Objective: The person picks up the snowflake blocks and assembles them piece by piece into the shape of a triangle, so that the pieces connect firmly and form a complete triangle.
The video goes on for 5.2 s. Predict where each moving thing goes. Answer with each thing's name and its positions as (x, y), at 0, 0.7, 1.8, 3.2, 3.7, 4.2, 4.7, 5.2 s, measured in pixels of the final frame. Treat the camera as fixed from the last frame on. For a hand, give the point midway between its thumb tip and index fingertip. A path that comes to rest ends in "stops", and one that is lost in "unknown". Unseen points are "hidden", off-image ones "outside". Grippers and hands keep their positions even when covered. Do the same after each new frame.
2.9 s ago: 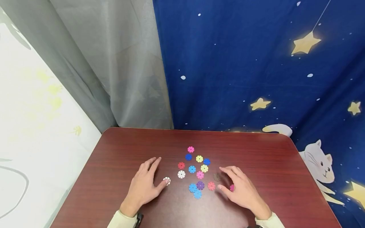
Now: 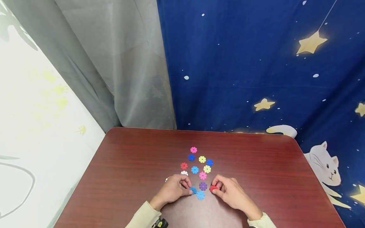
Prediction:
red snowflake block: (213, 188) (210, 188) (204, 188) (198, 188) stops
light blue snowflake block: (201, 195) (201, 195) (201, 195) (201, 195) (201, 195) (203, 195) (205, 187) (203, 187)
right hand: (209, 191) (206, 189) (201, 191) (198, 190) (196, 197) (198, 198) (201, 189) (200, 189)

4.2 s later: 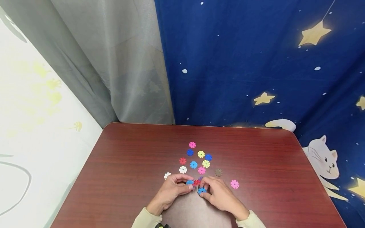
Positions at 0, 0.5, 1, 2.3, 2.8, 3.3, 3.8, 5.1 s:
light blue snowflake block: (190, 182) (189, 182) (190, 182) (190, 181) (188, 183) (186, 181) (183, 181) (182, 181)
red snowflake block: (197, 182) (196, 183) (196, 183) (197, 184) (194, 184) (192, 181) (189, 182) (188, 180)
light blue snowflake block: (202, 191) (204, 182) (203, 183) (202, 182) (200, 183) (198, 180) (195, 181) (195, 181)
right hand: (197, 193) (200, 185) (199, 185) (198, 184) (196, 183) (200, 179) (198, 183) (199, 182)

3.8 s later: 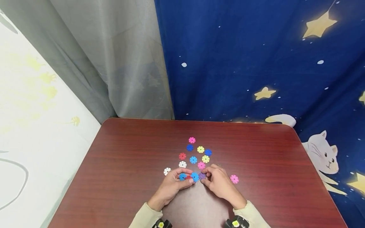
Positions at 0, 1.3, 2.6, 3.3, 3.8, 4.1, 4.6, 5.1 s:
light blue snowflake block: (194, 177) (194, 177) (193, 178) (189, 178) (188, 179) (187, 179) (188, 178) hidden
pink snowflake block: (234, 179) (234, 179) (234, 179) (234, 179) (234, 178) (230, 179) (212, 176) (204, 178)
right hand: (198, 178) (199, 178) (197, 178) (224, 172) (230, 180) (226, 179) (209, 177) (201, 178)

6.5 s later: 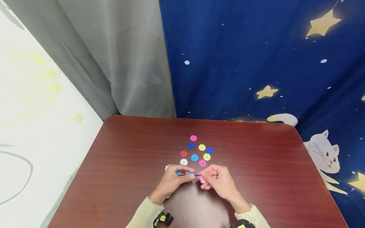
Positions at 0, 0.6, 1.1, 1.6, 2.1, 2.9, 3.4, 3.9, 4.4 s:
light blue snowflake block: (179, 174) (180, 170) (176, 165) (168, 162) (168, 162) (168, 163) (171, 161) (183, 153) (187, 150)
red snowflake block: (183, 174) (186, 169) (181, 167) (174, 163) (174, 164) (175, 163) (176, 163) (186, 157) (189, 156)
light blue snowflake block: (188, 173) (192, 170) (187, 168) (180, 165) (180, 164) (180, 164) (182, 165) (189, 162) (191, 161)
purple snowflake block: (196, 174) (199, 172) (193, 170) (186, 167) (186, 166) (186, 165) (188, 167) (192, 168) (192, 168)
pink snowflake block: (202, 177) (204, 174) (199, 173) (192, 169) (192, 168) (192, 167) (193, 171) (195, 173) (194, 174)
pink snowflake block: (202, 163) (202, 163) (202, 163) (202, 163) (202, 163) (201, 168) (202, 166) (200, 170) (199, 172)
left hand: (192, 175) (195, 175) (194, 172) (186, 168) (186, 168) (186, 168) (189, 169) stops
right hand: (198, 176) (202, 172) (197, 174) (200, 165) (198, 164) (198, 170) (198, 167) (197, 170) (196, 173)

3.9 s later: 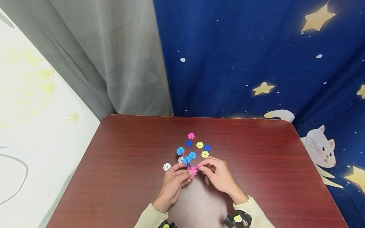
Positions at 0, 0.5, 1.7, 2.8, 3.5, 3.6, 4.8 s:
brown snowflake block: (218, 163) (218, 163) (218, 163) (208, 166) (201, 170) (201, 170) (198, 168)
right hand: (195, 168) (194, 171) (212, 161) (205, 167) (198, 171) (198, 171) (199, 157)

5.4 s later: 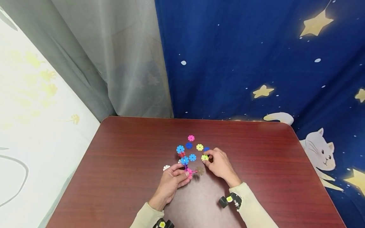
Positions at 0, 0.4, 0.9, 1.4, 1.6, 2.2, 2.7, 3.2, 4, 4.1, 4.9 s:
purple snowflake block: (186, 167) (186, 167) (184, 167) (184, 167) (184, 167) (184, 167) (186, 167) (184, 166) stops
pink snowflake block: (194, 172) (194, 171) (191, 171) (191, 170) (192, 170) (191, 170) (193, 171) (191, 171) (188, 167) stops
yellow snowflake block: (205, 158) (206, 160) (205, 162) (205, 168) (205, 168) (204, 168) (204, 168) (202, 170) (199, 165) stops
left hand: (184, 170) (184, 170) (181, 170) (181, 170) (181, 170) (181, 170) (183, 172) (181, 171) (177, 167) stops
right hand: (200, 158) (202, 161) (201, 163) (201, 170) (201, 170) (201, 170) (201, 170) (199, 171) (203, 157) (204, 154) (203, 154)

